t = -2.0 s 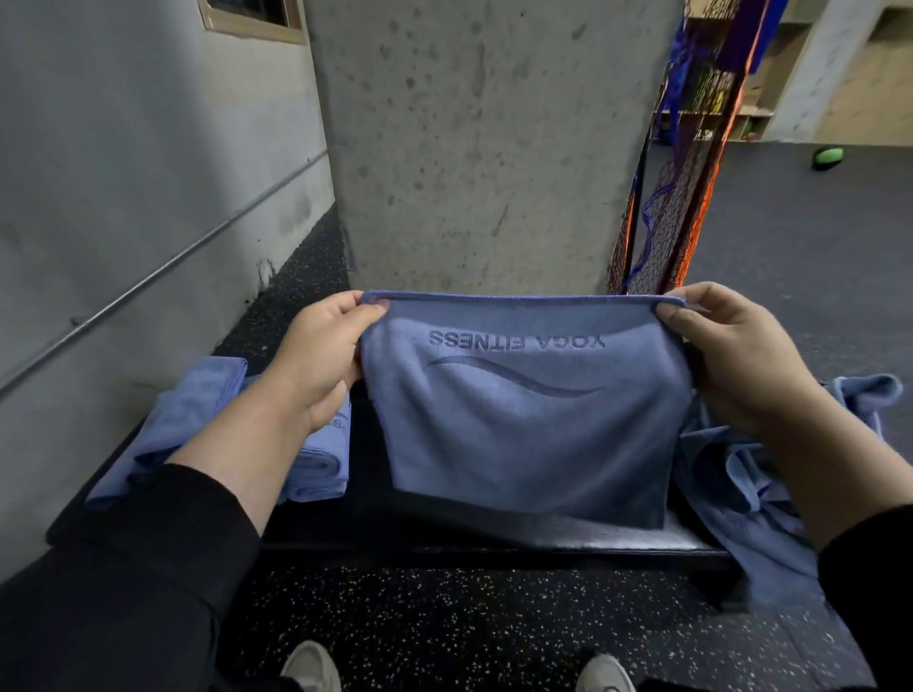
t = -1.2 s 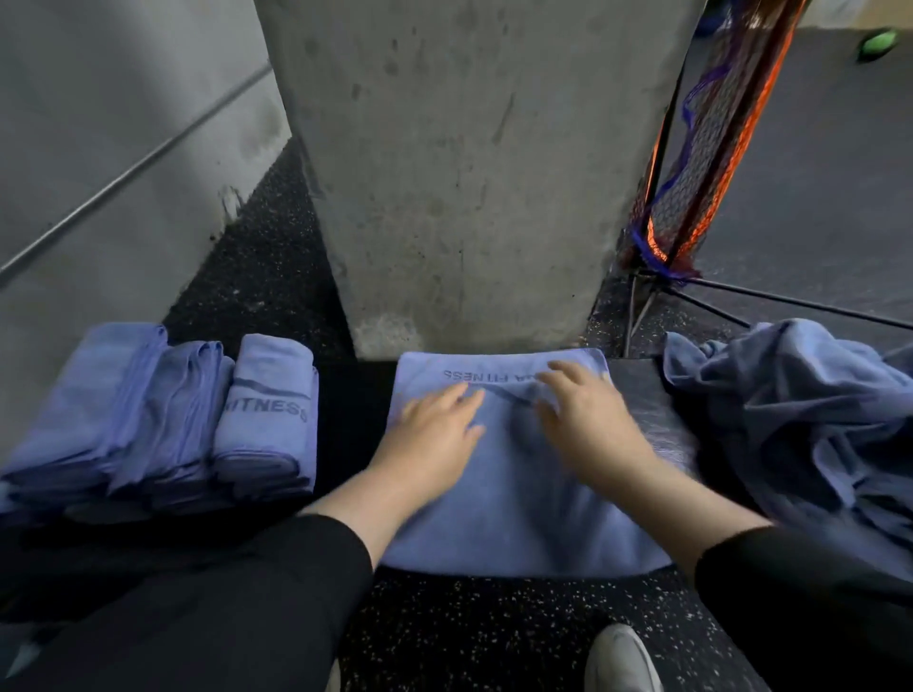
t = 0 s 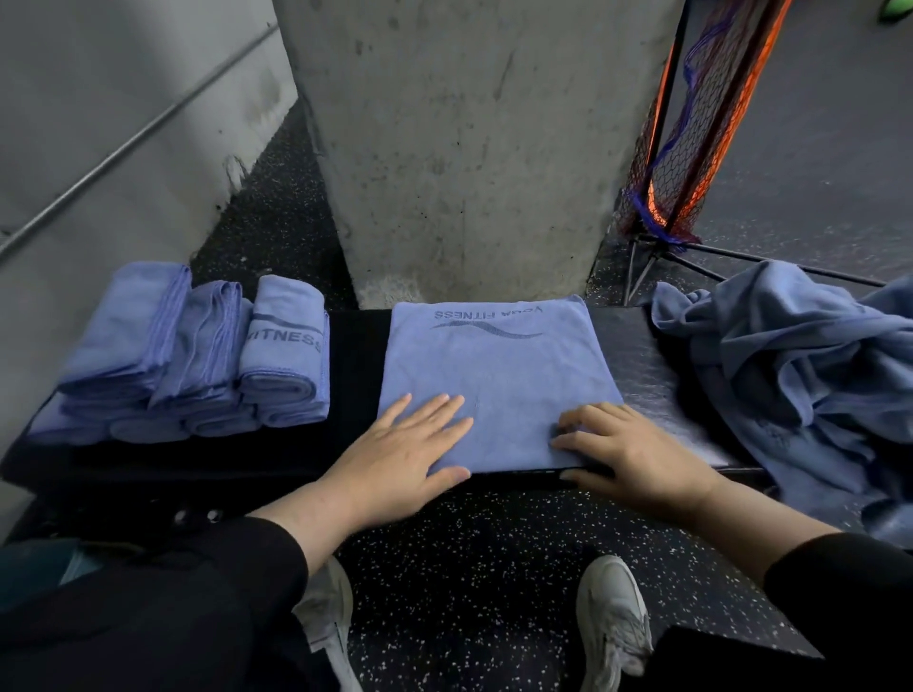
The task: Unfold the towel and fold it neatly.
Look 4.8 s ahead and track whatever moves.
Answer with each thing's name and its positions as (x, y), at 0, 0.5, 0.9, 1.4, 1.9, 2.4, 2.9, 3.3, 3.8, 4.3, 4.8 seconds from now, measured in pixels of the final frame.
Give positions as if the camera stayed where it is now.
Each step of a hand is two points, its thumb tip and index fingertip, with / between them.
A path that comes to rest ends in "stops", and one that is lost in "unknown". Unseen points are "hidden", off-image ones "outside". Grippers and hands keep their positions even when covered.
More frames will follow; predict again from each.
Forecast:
blue YOGA FITNESS towel: (496, 385) (493, 367) (497, 393) (504, 381) (506, 380) (497, 381) (497, 378) (485, 381) (481, 380) (488, 354) (495, 396)
left hand: (467, 465)/(471, 410) (419, 425)/(446, 399) (395, 422)/(379, 436) (394, 349)/(383, 354) (458, 343)/(452, 309) (479, 391)/(475, 342) (451, 365)/(457, 347) (433, 411)/(437, 383) (425, 422)/(442, 398) (439, 426)/(442, 414) (448, 376)/(454, 384)
right hand: (560, 470)/(556, 444) (578, 438)/(580, 427) (621, 420)/(631, 430) (603, 336)/(625, 350) (567, 326)/(580, 311) (519, 386)/(526, 345) (528, 383)/(548, 388) (512, 352)/(499, 333) (514, 474)/(502, 428) (522, 403)/(533, 414) (537, 366)/(548, 389)

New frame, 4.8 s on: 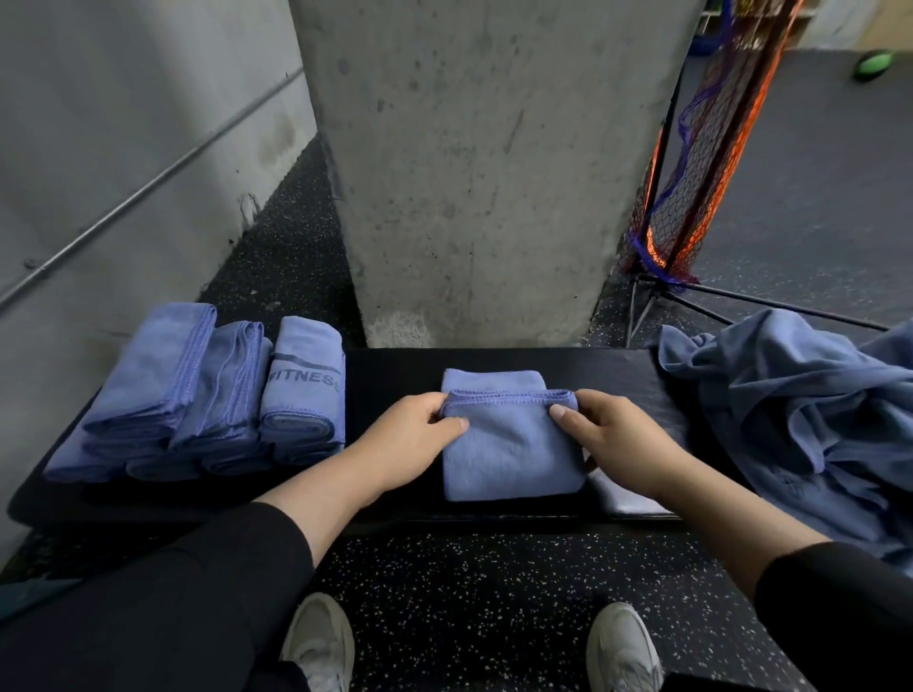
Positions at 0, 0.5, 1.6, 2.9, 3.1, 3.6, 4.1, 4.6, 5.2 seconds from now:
blue YOGA FITNESS towel: (511, 438) (504, 422) (504, 419) (512, 368) (499, 352) (362, 317) (244, 334) (261, 353) (237, 354)
left hand: (465, 417)/(471, 425) (449, 363)/(438, 352) (473, 453)/(476, 425) (501, 380)/(481, 350) (483, 367)/(466, 351) (318, 343)/(299, 330) (141, 340)/(139, 340) (207, 365)/(208, 327) (314, 275)/(322, 268)
right hand: (552, 408)/(562, 431) (529, 372)/(552, 389) (541, 437)/(543, 433) (540, 328)/(543, 323) (548, 306)/(534, 312) (371, 289)/(370, 292) (244, 295)/(254, 302) (236, 317)/(242, 295) (371, 301)/(373, 292)

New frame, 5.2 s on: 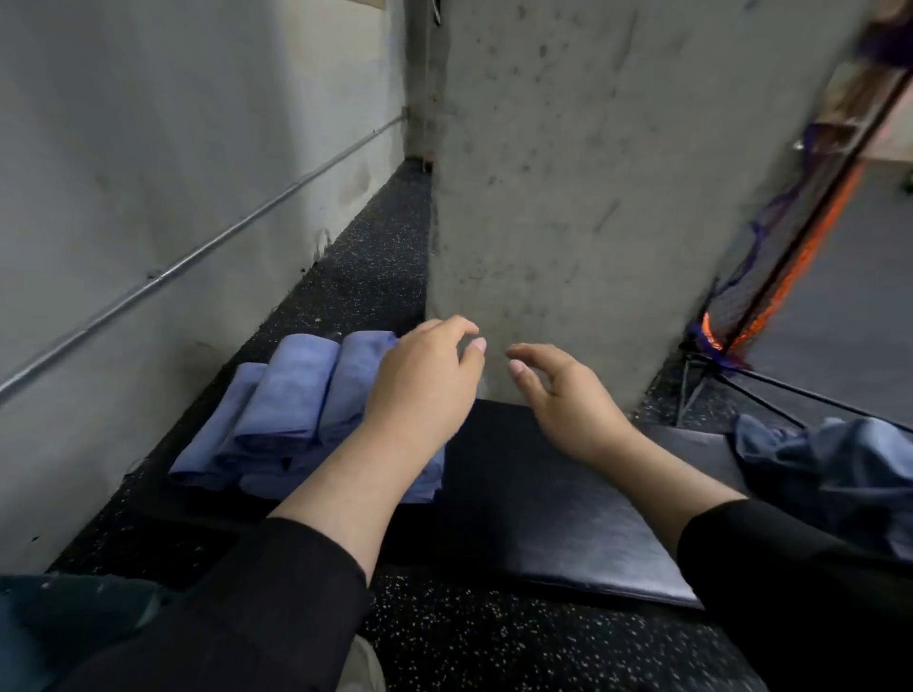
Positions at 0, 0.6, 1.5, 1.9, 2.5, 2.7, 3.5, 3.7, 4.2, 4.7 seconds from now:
blue towel: (856, 464) (856, 464) (759, 483) (647, 483) (608, 494) (597, 472) (602, 468) (584, 460) (615, 454) (620, 489)
left hand: (477, 336)/(476, 328) (797, 455)/(789, 461) (796, 440)/(772, 408) (603, 362)/(599, 393) (633, 403)/(626, 411) (588, 360)/(575, 383) (615, 341)/(604, 373) (588, 306)/(572, 343) (536, 327)/(549, 345) (541, 361)/(527, 392)
right hand: (511, 363)/(505, 353) (887, 464)/(892, 449) (828, 367)/(820, 374) (663, 365)/(670, 377) (640, 405)/(648, 410) (654, 413)/(682, 421) (631, 405)/(641, 410) (643, 461)/(664, 466) (796, 389)/(784, 390) (768, 438)/(801, 473)

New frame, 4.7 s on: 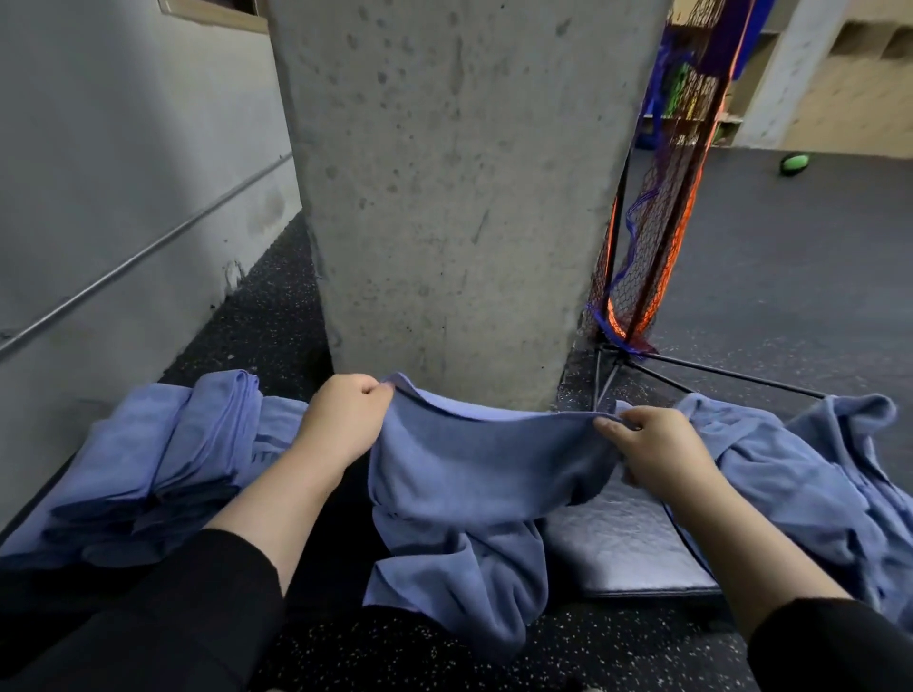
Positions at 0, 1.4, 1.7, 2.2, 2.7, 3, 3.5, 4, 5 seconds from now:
blue towel: (471, 492) (466, 515) (455, 503) (468, 518) (467, 516) (478, 505) (480, 495) stops
left hand: (383, 380)/(368, 413) (415, 412)/(412, 432) (401, 369)/(407, 396) (406, 416)/(409, 426) (404, 418)/(410, 429) (411, 446)/(413, 458) (407, 480)/(397, 440) (378, 493)/(392, 473) (407, 606)/(402, 564)
right hand: (597, 422)/(619, 450) (512, 453)/(532, 461) (514, 406)/(512, 422) (543, 437)/(536, 434) (543, 429)/(544, 429) (532, 464)/(530, 457) (560, 492)/(553, 474) (584, 524)/(575, 508) (597, 531)/(600, 532)

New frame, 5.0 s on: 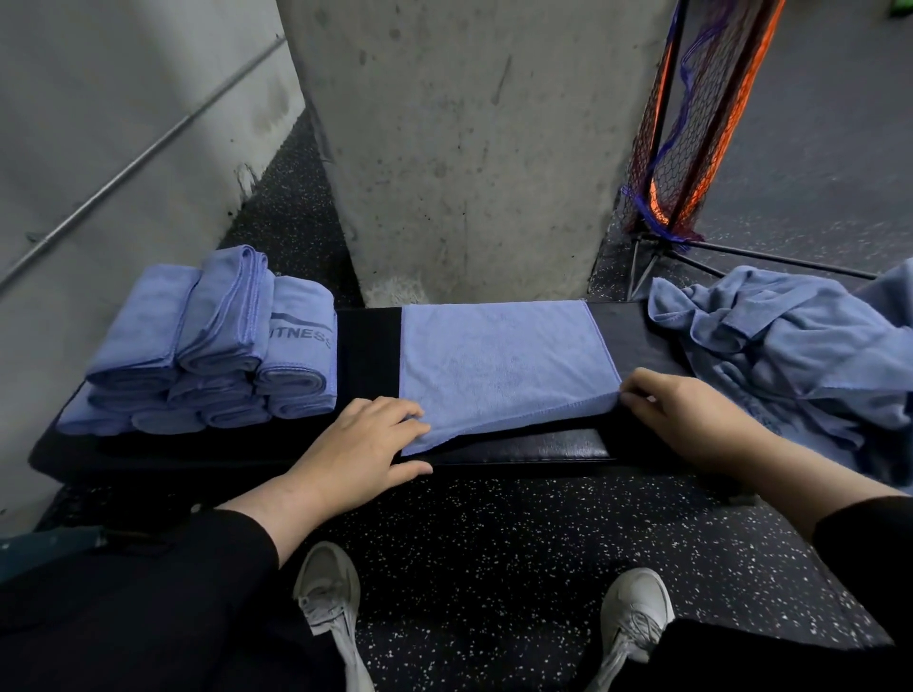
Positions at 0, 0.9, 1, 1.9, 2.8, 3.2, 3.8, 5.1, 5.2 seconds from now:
blue towel: (506, 371) (514, 389) (512, 386) (510, 364) (520, 375) (510, 377) (506, 395) (506, 412) (510, 406)
left hand: (431, 467)/(425, 434) (415, 412)/(422, 428) (406, 389)/(421, 411) (427, 325)/(416, 343) (404, 293)/(405, 324) (427, 307)/(423, 326) (418, 376)/(409, 394) (411, 328)/(399, 346) (403, 318)/(394, 339)
right hand: (624, 401)/(626, 403) (631, 425)/(647, 443) (627, 409)/(646, 429) (595, 326)/(600, 341) (622, 305)/(609, 315) (582, 313)/(582, 333) (609, 388)/(620, 407) (590, 315)/(598, 334) (597, 310)/(605, 331)

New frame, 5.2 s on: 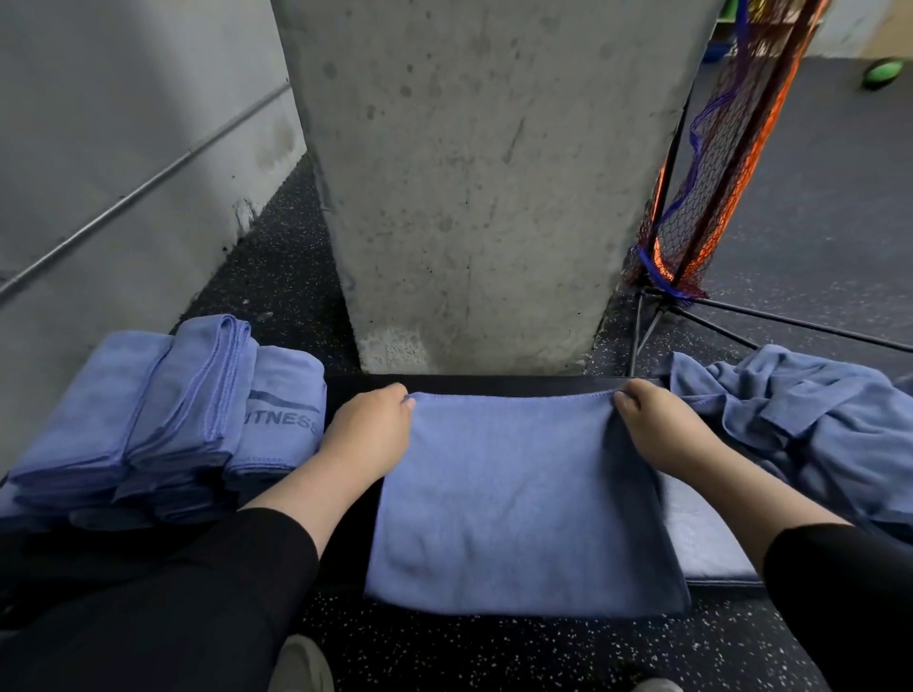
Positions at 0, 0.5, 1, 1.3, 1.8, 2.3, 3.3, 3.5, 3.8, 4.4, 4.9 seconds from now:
blue towel: (521, 502) (520, 495) (523, 479) (520, 452) (530, 439) (550, 456) (507, 489) (508, 486) (506, 470) (486, 467) (502, 468)
left hand: (402, 394)/(391, 417) (418, 403)/(424, 392) (423, 398)/(412, 398) (377, 354)/(337, 360) (311, 280)/(315, 295) (310, 280)/(334, 292) (487, 469)/(482, 423) (488, 453)/(481, 408) (488, 421)/(481, 382) (399, 438)/(392, 414) (415, 473)/(407, 438)
right hand: (618, 392)/(628, 417) (593, 421)/(589, 398) (616, 382)/(637, 387) (688, 348)/(712, 347) (790, 297)/(845, 311) (787, 313)/(887, 321) (522, 483)/(541, 440) (533, 468)/(540, 415) (534, 437)/(541, 391) (476, 474)/(482, 429) (457, 505)/(466, 449)

